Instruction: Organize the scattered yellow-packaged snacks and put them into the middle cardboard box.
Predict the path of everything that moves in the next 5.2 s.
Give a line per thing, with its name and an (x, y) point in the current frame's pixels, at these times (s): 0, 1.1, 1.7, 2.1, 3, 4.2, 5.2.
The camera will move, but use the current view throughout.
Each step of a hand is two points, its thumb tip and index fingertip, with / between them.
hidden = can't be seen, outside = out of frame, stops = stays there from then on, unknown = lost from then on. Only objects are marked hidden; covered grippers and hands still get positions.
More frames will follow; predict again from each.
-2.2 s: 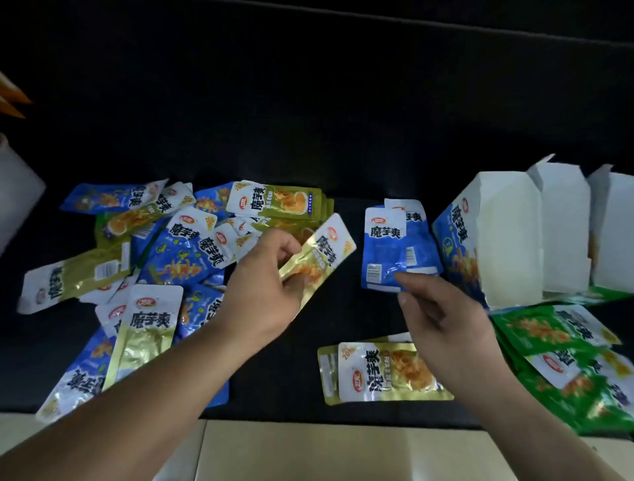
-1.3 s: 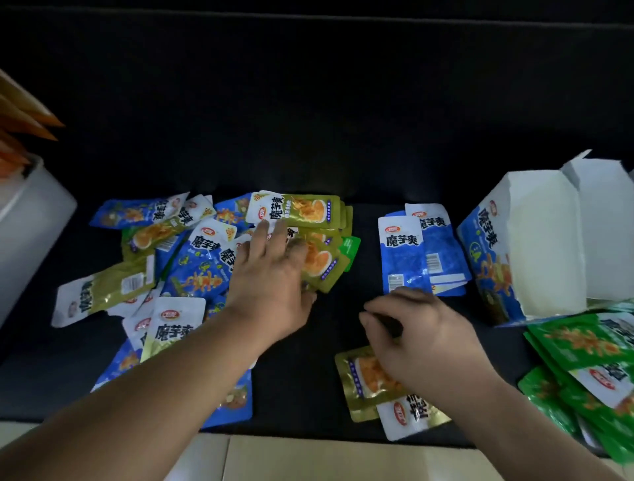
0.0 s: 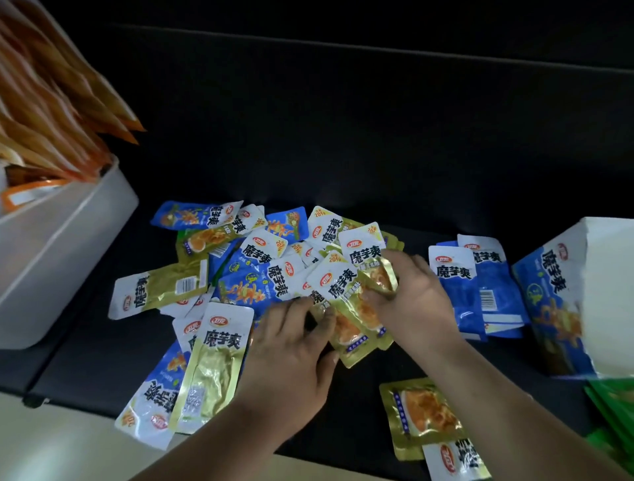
small bunch of yellow snack packets: (369, 266) (436, 306) (494, 345) (428, 409) (433, 416) stops
yellow snack packet: (342, 319) (412, 383) (398, 350) (392, 424) hidden hidden hidden
stack of yellow snack packets: (339, 230) (339, 230) (339, 230) (339, 230) (363, 246) (402, 259) (418, 280)
left hand: (332, 353)/(327, 316) (383, 324)/(352, 311) (362, 348)/(356, 304) (353, 358)/(340, 361) (387, 298)/(378, 236) (331, 301)/(321, 281) (358, 295)/(349, 290)
right hand: (366, 292)/(381, 251) (444, 299)/(459, 265) (480, 316)/(472, 284) (422, 376)/(401, 348) (415, 310)/(409, 283) (410, 277)/(407, 273) (406, 289)/(409, 278)

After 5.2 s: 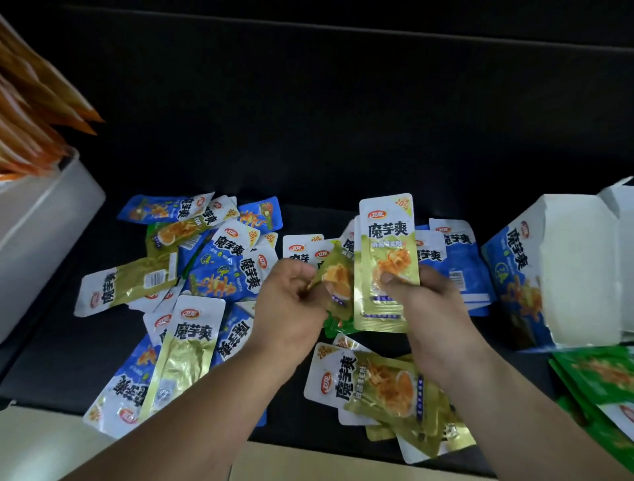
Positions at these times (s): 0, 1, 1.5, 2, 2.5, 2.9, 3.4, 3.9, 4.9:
stack of yellow snack packets: (385, 263) (399, 278) (395, 289) (418, 320) (348, 379) (361, 371) (382, 382) (366, 356) (347, 345)
yellow snack packet: (302, 256) (305, 252) (395, 277) hidden hidden hidden hidden hidden hidden
green snack packet: (339, 325) (339, 325) (339, 325) (340, 280) (319, 277) (312, 330) (348, 323) (426, 319) outside
left hand: (328, 281)/(319, 276) (311, 285)/(301, 291) (374, 313)/(381, 312) (335, 291)/(322, 296) (317, 288)/(318, 276) (307, 332)/(307, 335) (343, 328)/(350, 314) (380, 367)/(357, 325) (573, 400)/(581, 374)
right hand: (374, 273)/(379, 262) (399, 290)/(412, 247) (393, 300)/(413, 253) (425, 333)/(429, 269) (341, 372)/(343, 322) (349, 342)/(369, 349) (371, 314)/(373, 304) (435, 314)/(442, 292) outside

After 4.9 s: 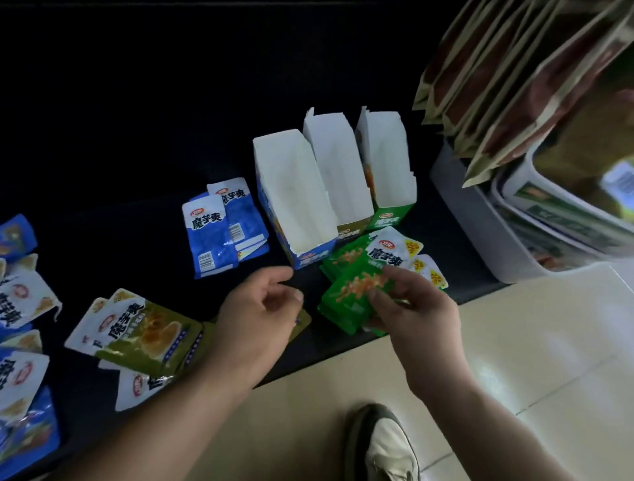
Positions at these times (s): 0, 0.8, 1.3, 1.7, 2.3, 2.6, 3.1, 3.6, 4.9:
stack of yellow snack packets: (144, 334) (144, 334) (106, 330) outside stops
green snack packet: (365, 281) (367, 256) stops
shiny yellow snack packet: outside outside outside outside (46, 326) outside (52, 356) (80, 328) (271, 306)
blue snack packet: hidden hidden outside outside outside outside outside outside (137, 253)
blue snack packet: outside outside outside outside outside outside (5, 462) (19, 404) (217, 225)
left hand: (297, 290)/(296, 269) (83, 401)/(90, 376) (62, 379)/(85, 340) outside outside outside outside outside (122, 292)/(128, 272)
right hand: (370, 291)/(378, 270) (157, 356)/(149, 344) (114, 347)/(120, 329) outside outside outside outside outside (241, 309)/(237, 283)

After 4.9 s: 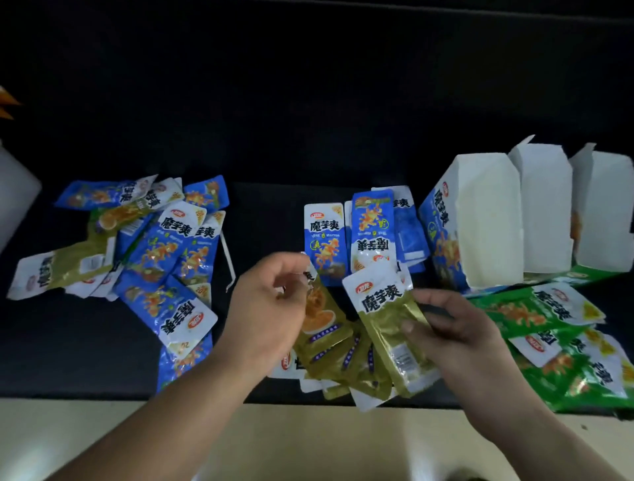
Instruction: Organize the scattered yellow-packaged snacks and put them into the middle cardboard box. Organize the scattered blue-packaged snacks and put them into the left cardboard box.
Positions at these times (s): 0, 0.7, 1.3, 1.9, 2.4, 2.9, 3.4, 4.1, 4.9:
stack of yellow snack packets: (319, 317) (319, 317) (314, 307) (317, 326) (286, 304) stops
shiny yellow snack packet: (393, 325) (388, 329) (391, 321) (419, 319) (442, 317) stops
blue snack packet: (325, 243) (328, 234) (336, 237) stops
blue snack packet: (166, 309) (166, 309) (166, 309) (166, 309) (166, 309) (149, 306) (109, 309) (119, 322) (83, 279)
blue snack packet: (165, 240) (165, 240) (165, 240) (165, 240) (165, 240) (165, 240) (190, 258) (211, 266) (227, 260)
left hand: (302, 275)/(313, 258) (328, 269)/(341, 236) (301, 303)/(309, 280) (305, 324)/(308, 305) (273, 318)/(281, 291) (197, 355)/(191, 312) (142, 359)/(143, 321) (163, 339)/(127, 310) (117, 296)/(121, 295)
right hand: (405, 330)/(407, 301) (399, 328)/(386, 314) (377, 297)/(363, 274) (393, 330)/(379, 314) (345, 308)/(335, 297) (188, 293)/(183, 266) (178, 298)/(174, 289) (171, 259)/(208, 227) (209, 234)/(206, 226)

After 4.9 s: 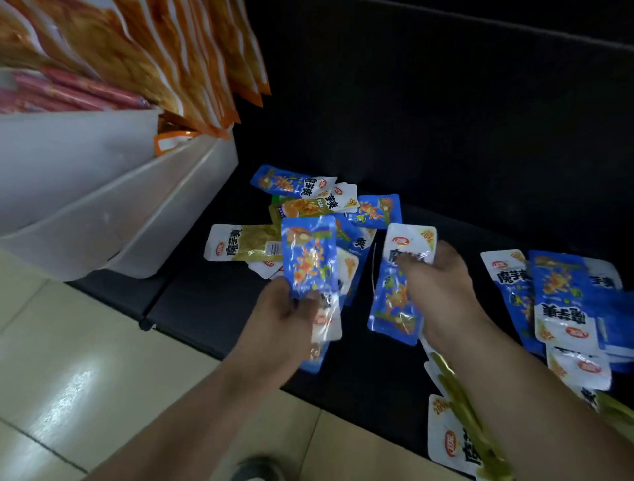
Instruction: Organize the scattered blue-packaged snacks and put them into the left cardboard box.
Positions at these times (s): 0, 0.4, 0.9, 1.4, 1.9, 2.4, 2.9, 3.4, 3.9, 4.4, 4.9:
blue snack packet: (311, 273) (412, 291) (420, 301) (412, 282) (408, 256) (408, 249) (397, 255) (427, 258) (607, 241) hidden hidden
blue snack packet: (401, 285) (410, 363) (412, 370) (401, 368) (394, 367) (400, 366) (400, 378) (426, 393) (570, 360) (576, 345) hidden
blue snack packet: hidden (357, 251) (353, 284) (371, 300) (403, 302) (407, 302) (401, 310) (427, 319) (576, 296) (580, 313) hidden
blue snack packet with barcode: hidden (313, 229) (313, 229) (313, 229) (315, 227) (325, 252) (340, 284) (345, 266) (488, 288) (560, 276) (546, 282)
blue snack packet: (323, 245) (323, 245) (323, 245) (323, 245) (341, 231) (356, 278) (344, 318) (374, 304) stops
green snack packet: hidden hidden hidden hidden hidden hidden hidden (344, 237) (333, 281) (333, 281) (352, 266)
yellow snack packet with barcode: (244, 243) (244, 243) (244, 243) (244, 243) (244, 243) (257, 263) (255, 245) (253, 265) stops
left hand: (314, 292)/(317, 293) (389, 308)/(366, 293) (349, 322)/(337, 285) (366, 305)/(371, 308) (363, 276)/(349, 267) (334, 314)/(335, 281) (319, 313)/(316, 262) (339, 308)/(319, 258) (522, 322)/(468, 279) (587, 303)/(551, 266) (366, 310)/(348, 261)
right hand: (401, 256)/(399, 247) (405, 285)/(437, 229) (418, 301)/(417, 272) (414, 290)/(411, 264) (411, 289)/(404, 273) (412, 290)/(405, 271) (401, 302)/(391, 281) (431, 310)/(420, 289) (601, 288)/(591, 269) (620, 327)/(618, 301) (452, 330)/(443, 308)

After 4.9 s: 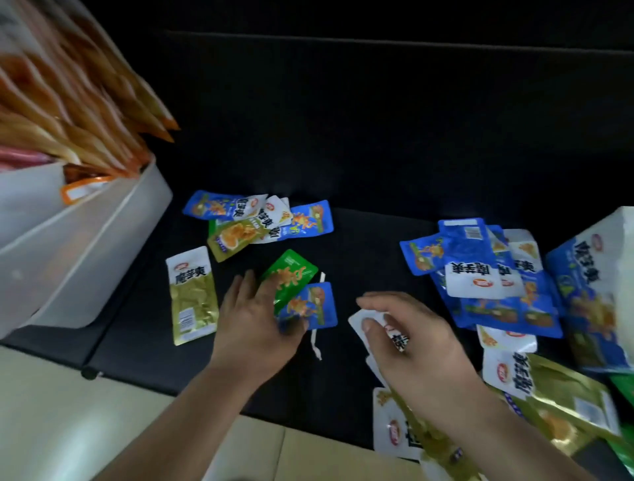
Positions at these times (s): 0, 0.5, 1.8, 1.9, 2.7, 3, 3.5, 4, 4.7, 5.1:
blue snack packet: (310, 307) (287, 321) (461, 257) (466, 264) (397, 264) stops
green snack packet: (285, 278) (261, 287) (552, 384) (563, 401) outside outside hidden hidden hidden hidden
yellow snack packet: (248, 228) (248, 228) (248, 228) (248, 228) (248, 228) (248, 228) (248, 228) (248, 228) (250, 279) (287, 326)
blue snack packet: (225, 206) (225, 206) (225, 206) (225, 206) (225, 206) (225, 206) (225, 206) (225, 206) (230, 239) (231, 309)
blue snack packet: (301, 221) (301, 221) (301, 221) (301, 221) (301, 221) (301, 221) (301, 221) (301, 221) (340, 260) (348, 268)
left hand: (302, 317)/(281, 273) (282, 314)/(255, 276) (470, 268)/(455, 256) (471, 288)/(455, 269) outside (610, 437)/(615, 398) (368, 357)/(375, 339) (227, 319)/(209, 280) (196, 334)/(187, 317) (172, 328)/(167, 311)
right hand: (368, 323)/(355, 302) (315, 311)/(308, 302) (552, 379)/(567, 351) (560, 395)/(578, 365) outside outside (416, 364)/(411, 356) (259, 271)/(260, 246) (226, 284)/(236, 244) (280, 329)/(257, 282)

